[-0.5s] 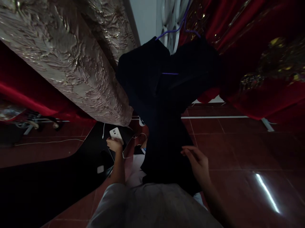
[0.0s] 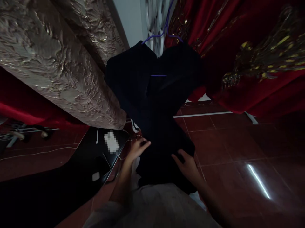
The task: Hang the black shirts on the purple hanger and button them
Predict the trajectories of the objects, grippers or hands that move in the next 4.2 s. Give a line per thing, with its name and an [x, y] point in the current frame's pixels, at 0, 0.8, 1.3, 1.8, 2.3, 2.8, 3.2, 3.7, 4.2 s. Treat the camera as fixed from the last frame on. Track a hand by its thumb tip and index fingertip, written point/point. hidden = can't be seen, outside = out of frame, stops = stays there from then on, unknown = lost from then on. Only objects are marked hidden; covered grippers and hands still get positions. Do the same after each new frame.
white charging cable: [120, 158] [120, 158] [120, 158] [120, 158] [120, 158] [120, 158] [120, 158] [119, 156] [115, 164]
left hand: [147, 142]/[146, 142] [146, 123]/[148, 117] [156, 107]/[156, 110] [155, 80]/[153, 71] [146, 44]/[140, 51] [159, 65]/[153, 64] [118, 124]/[110, 119] [113, 143]/[106, 142] [105, 148]/[112, 142]
right hand: [172, 156]/[175, 156] [153, 101]/[155, 106] [159, 92]/[159, 97] [163, 52]/[164, 69] [153, 81]/[154, 89] [163, 61]/[163, 74] [166, 66]/[165, 79] [161, 76]/[159, 85] [159, 77]/[158, 86]

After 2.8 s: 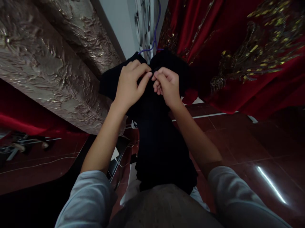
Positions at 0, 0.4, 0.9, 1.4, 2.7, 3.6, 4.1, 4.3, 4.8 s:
white smartphone: [115, 153] [115, 153] [109, 148] [108, 150] [113, 147] [112, 151] stops
white charging cable: [119, 164] [119, 164] [119, 162] [115, 170] [120, 165] stops
black shirt: [155, 114] [155, 112] [150, 108] [150, 107] [151, 107] [155, 111] [154, 115] [155, 115] [158, 116]
left hand: [149, 74]/[145, 74] [117, 130]/[109, 126] [113, 149]/[106, 149] [105, 155]/[112, 149] [111, 146]/[111, 145] [127, 104]/[123, 98] [145, 77]/[144, 78] [148, 73]/[147, 74] [119, 95]/[120, 96]
right hand: [153, 71]/[154, 82] [157, 75]/[157, 86] [153, 84]/[152, 92] [152, 84]/[151, 93] [151, 85]/[151, 92] [151, 79]/[149, 87] [146, 76]/[149, 89] [148, 75]/[150, 87] [151, 101]/[152, 108]

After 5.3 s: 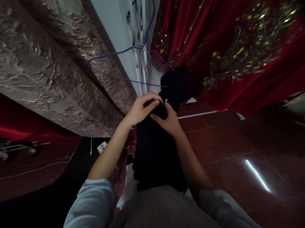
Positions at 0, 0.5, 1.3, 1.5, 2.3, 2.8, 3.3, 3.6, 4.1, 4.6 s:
purple hanger: [141, 57] [141, 57] [141, 57] [141, 57] [141, 57] [141, 57] [141, 57] [141, 57] [141, 57] [123, 83]
black shirt: [160, 130] [158, 142] [152, 125] [151, 125] [153, 126] [163, 113] [162, 114] [157, 117] [164, 113] [164, 107]
left hand: [159, 101]/[161, 103] [148, 119]/[148, 120] [108, 101]/[111, 101] [105, 77]/[109, 84] [130, 69]/[132, 56] [129, 62]/[129, 61] [105, 53]/[111, 56] [117, 51]/[119, 46] [134, 50]/[136, 40] [124, 77]/[127, 73]
right hand: [154, 116]/[158, 105] [154, 115]/[157, 119] [165, 82]/[172, 87] [162, 85]/[170, 90] [160, 89]/[169, 95] [205, 74]/[211, 80] unknown

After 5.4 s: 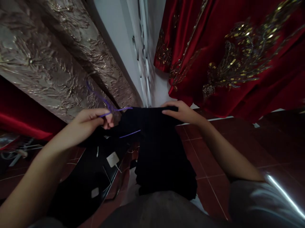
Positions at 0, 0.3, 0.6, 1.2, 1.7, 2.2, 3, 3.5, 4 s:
purple hanger: [113, 113] [126, 68] [127, 56] [141, 68] stops
black shirt: [160, 146] [153, 123] [154, 117] [155, 126] [154, 122] [155, 121] [153, 122] [152, 122] [150, 147]
left hand: [109, 122]/[110, 125] [111, 95]/[108, 85] [138, 113]/[142, 102] [145, 132]/[141, 134] [153, 132]/[152, 124] [155, 135]/[152, 133] [144, 98]/[140, 90] unknown
right hand: [164, 112]/[162, 108] [190, 53]/[183, 67] [198, 46]/[189, 60] [200, 87]/[201, 84] [157, 131]/[157, 136] [154, 132]/[155, 139] [148, 75]/[150, 91] [141, 115]/[146, 120] [147, 125]/[152, 116]

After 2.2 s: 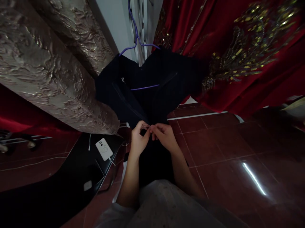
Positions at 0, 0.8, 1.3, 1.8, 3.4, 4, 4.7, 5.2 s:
purple hanger: [139, 51] [139, 51] [139, 51] [139, 51] [139, 51] [139, 51] [111, 94] [160, 36]
black shirt: [152, 114] [151, 114] [149, 115] [146, 141] [159, 109] [152, 112] [145, 146] [151, 114]
left hand: [151, 128]/[148, 126] [142, 87]/[137, 78] unknown
right hand: [151, 126]/[151, 133] [148, 58]/[149, 79] [137, 108]/[142, 112] [144, 118]/[149, 108] [210, 49]/[200, 64] [212, 55]/[180, 68] [147, 104]/[144, 78] [175, 80]/[191, 52]

